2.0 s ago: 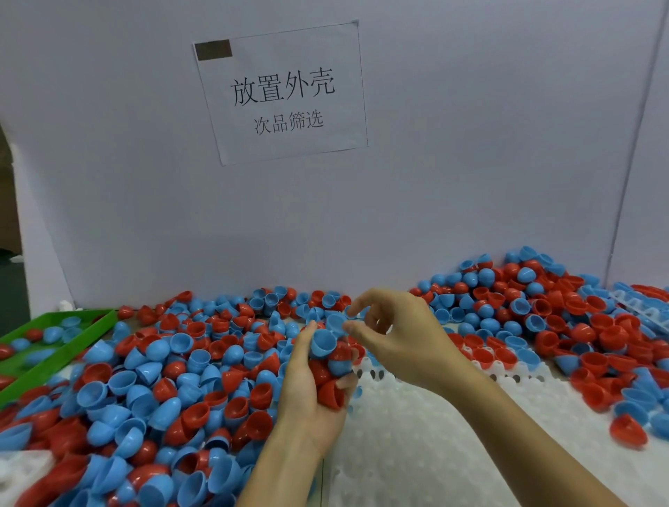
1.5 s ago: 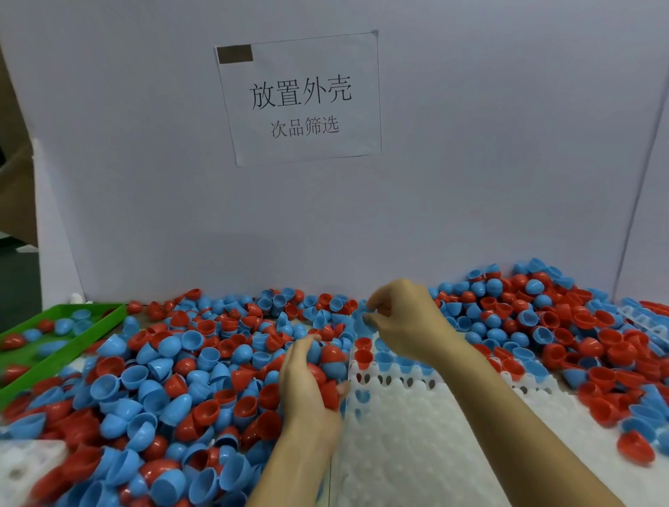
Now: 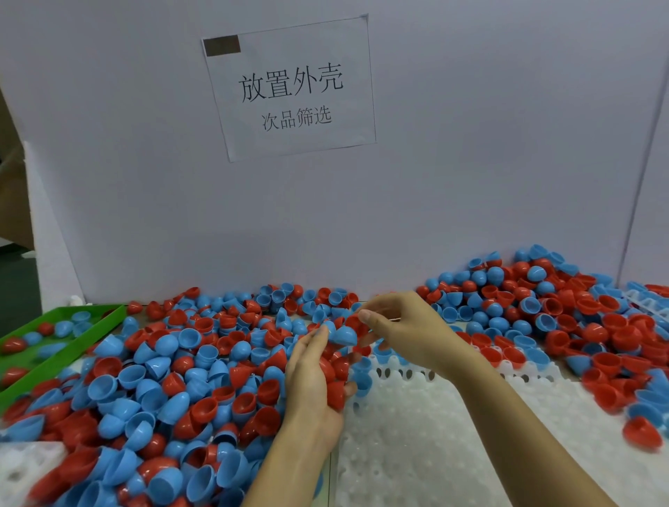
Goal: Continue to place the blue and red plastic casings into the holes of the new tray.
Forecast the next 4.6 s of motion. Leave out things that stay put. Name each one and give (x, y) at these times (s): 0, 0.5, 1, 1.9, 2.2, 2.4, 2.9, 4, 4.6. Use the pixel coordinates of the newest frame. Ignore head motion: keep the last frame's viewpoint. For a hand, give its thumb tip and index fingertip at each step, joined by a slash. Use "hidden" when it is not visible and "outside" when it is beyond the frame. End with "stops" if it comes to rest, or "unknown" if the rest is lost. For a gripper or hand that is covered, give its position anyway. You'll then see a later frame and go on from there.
handful of red and blue casings: (336, 369) (340, 371) (344, 374) (345, 372) (339, 373) (330, 374) (349, 378) (348, 371) (341, 378)
red plastic casing: (356, 325) (385, 331) (319, 246) (4, 358) stops
blue plastic casing: hidden hidden hidden hidden (339, 333) (342, 338) (371, 317) (385, 385) (385, 385)
left hand: (331, 323)/(337, 323) (336, 333)/(339, 322) (338, 337)/(340, 328) (340, 319)/(352, 322) (334, 330)/(334, 327) (313, 329)/(312, 327) (349, 334)/(350, 329) (343, 323)/(344, 321) (340, 324)/(341, 325)
right hand: (357, 309)/(350, 310) (376, 319)/(373, 318) (361, 301)/(355, 243) (350, 327)/(346, 317) (361, 314)/(360, 304) (344, 338)/(349, 354) (366, 306)/(368, 308) (344, 330)/(329, 325) (366, 340)/(355, 323)

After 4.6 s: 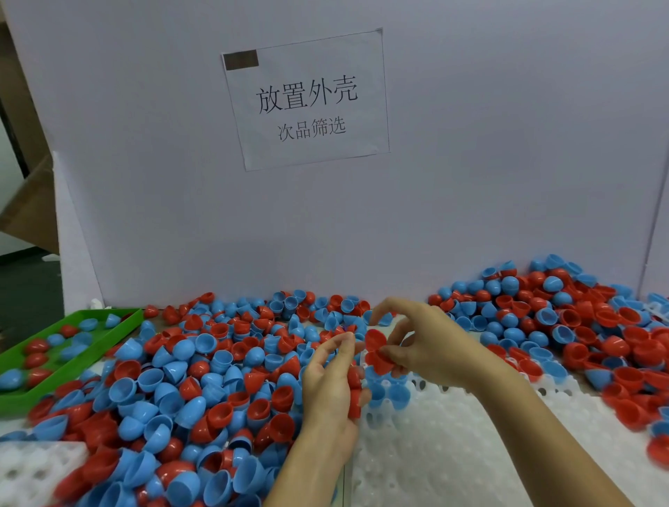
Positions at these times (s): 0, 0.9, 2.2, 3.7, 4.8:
handful of red and blue casings: (354, 387) (347, 373) hidden hidden hidden
red plastic casing: (380, 361) (423, 398) stops
red plastic casing: hidden (347, 373) (447, 399) stops
left hand: (354, 333)/(355, 333) (346, 355)/(345, 333) (345, 349)/(359, 338) (339, 317)/(308, 301) (313, 268)/(320, 278)
right hand: (380, 349)/(369, 331) (373, 351)/(369, 351) (444, 384)/(439, 372) (431, 343)/(425, 332) (399, 331)/(393, 314)

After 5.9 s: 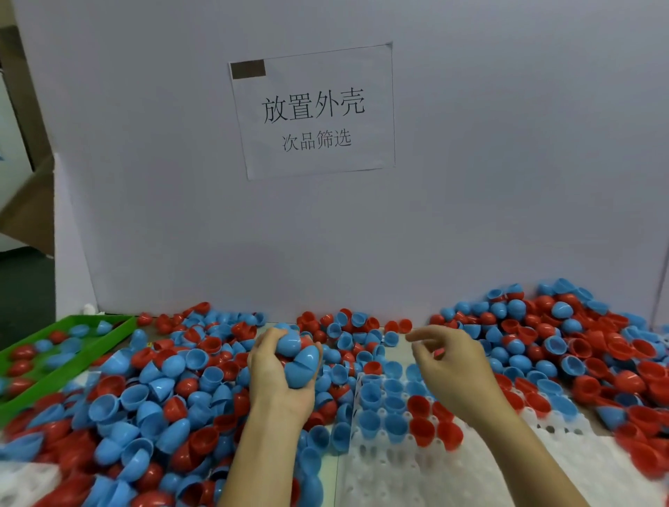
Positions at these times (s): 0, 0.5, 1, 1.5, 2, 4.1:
handful of blue and red casings: (298, 358) (307, 360) (325, 362) (366, 366) (359, 377) (377, 385)
blue plastic casing: hidden hidden (391, 368) (497, 365) (477, 387) (451, 369)
left hand: (295, 329)/(288, 335) (295, 325)/(286, 323) (316, 328)/(305, 327) (366, 325)/(353, 314) (356, 336)/(341, 329) (367, 355)/(368, 356)
right hand: (415, 337)/(404, 329) (381, 381)/(370, 369) (389, 365)/(382, 350) (493, 370)/(475, 345) (476, 381)/(472, 378) (442, 361)/(436, 352)

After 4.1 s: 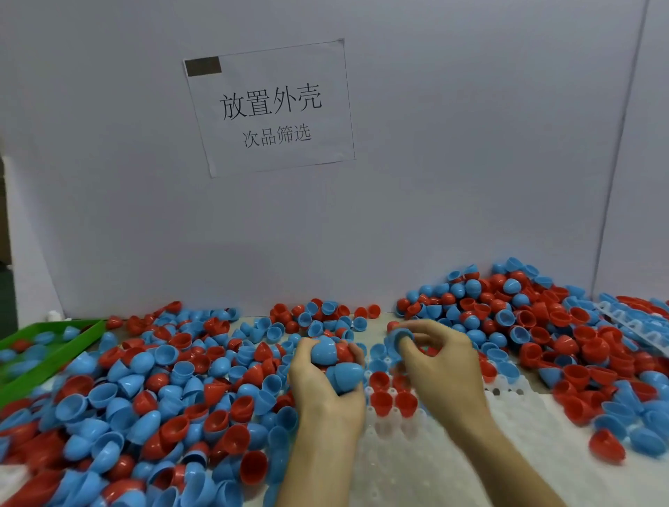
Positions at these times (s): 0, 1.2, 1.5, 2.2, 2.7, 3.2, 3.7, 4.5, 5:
handful of blue and red casings: (338, 364) (352, 375) (344, 371) (333, 368) (343, 366) (327, 362) (329, 361) (347, 365) (348, 364)
blue plastic casing: (347, 376) (358, 393) (356, 389) (450, 385) hidden hidden hidden hidden hidden
blue plastic casing: hidden hidden hidden (336, 383) (344, 382) (356, 364) (526, 330) hidden hidden
blue plastic casing: (324, 352) (347, 359) (338, 356) (325, 356) (340, 356) (321, 353) (324, 354) (349, 358) (348, 352)
left hand: (328, 337)/(328, 338) (346, 336)/(342, 334) (337, 337)/(333, 336) (325, 340)/(319, 337) (329, 342)/(313, 338) (318, 338)/(318, 337) (322, 339)/(308, 335) (341, 346)/(318, 334) (339, 344)/(319, 333)
right hand: (393, 336)/(386, 328) (369, 356)/(358, 346) (340, 392)/(351, 360) (421, 362)/(422, 381) (329, 380)/(337, 380) (358, 365)/(355, 353) (531, 324)/(523, 324) (342, 381)/(350, 365) (361, 345)/(358, 350)

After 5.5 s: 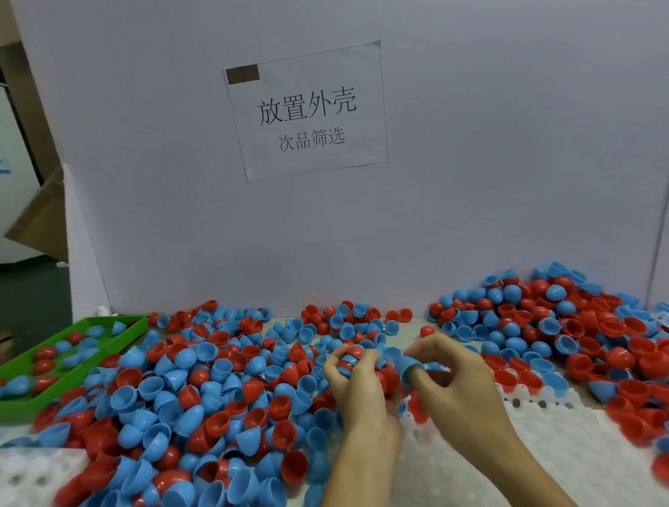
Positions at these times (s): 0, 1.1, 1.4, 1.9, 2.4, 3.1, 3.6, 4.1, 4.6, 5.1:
handful of blue and red casings: (384, 373) (381, 379) (373, 374) (376, 375) (379, 376) (398, 375) (395, 375) (395, 374) (393, 374) (398, 377)
blue plastic casing: (409, 370) (421, 427) (421, 428) (432, 381) hidden hidden hidden hidden hidden hidden
blue plastic casing: hidden hidden hidden hidden hidden (421, 350) (440, 362) hidden hidden hidden
red plastic casing: hidden hidden hidden hidden hidden hidden hidden hidden (409, 363) (417, 345)
left hand: (379, 354)/(349, 339) (381, 354)/(353, 341) (372, 348)/(343, 334) (374, 350)/(345, 338) (377, 351)/(348, 339) (402, 347)/(396, 328) (399, 351)/(388, 331) (397, 350)/(391, 330) (396, 354)/(385, 333) (408, 353)/(385, 337)
right hand: (399, 364)/(398, 360) (425, 368)/(419, 342) (412, 442)/(402, 411) (430, 374)/(413, 335) (423, 351)/(431, 293) (419, 350)/(419, 335) (424, 371)/(420, 324) (416, 362)/(407, 339) (405, 376)/(403, 359) (412, 356)/(407, 345)

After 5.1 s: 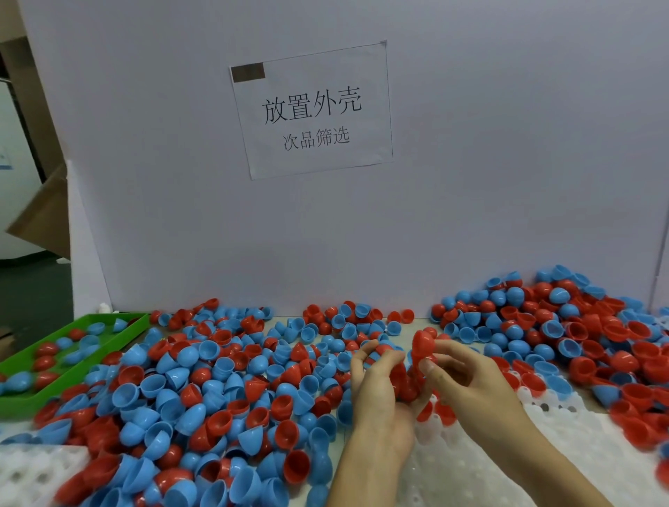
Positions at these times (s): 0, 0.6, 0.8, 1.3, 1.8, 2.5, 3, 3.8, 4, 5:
handful of blue and red casings: (401, 378) (393, 363) (388, 363) (413, 352) (395, 365) (410, 372) (424, 378) (407, 377) (405, 379) (414, 381)
red plastic casing: (422, 346) (423, 339) (424, 344) (455, 367) (504, 409) (497, 416) hidden hidden hidden hidden
red plastic casing: hidden hidden hidden hidden hidden hidden (435, 365) (440, 359) (437, 356) (438, 348)
left hand: (412, 354)/(389, 337) (425, 364)/(390, 332) (418, 366)/(382, 333) (445, 356)/(417, 324) (382, 341)/(386, 326) (400, 341)/(404, 328) (424, 346)/(425, 331) (397, 344)/(382, 338) (399, 345)/(396, 334) (422, 355)/(411, 340)
right hand: (416, 357)/(412, 346) (417, 353)/(424, 329) (413, 358)/(409, 330) (453, 362)/(446, 353) (501, 402)/(486, 398) (480, 373)/(464, 365) (431, 361)/(425, 349) (443, 356)/(435, 341) (435, 359)/(430, 341) (445, 351)/(457, 344)

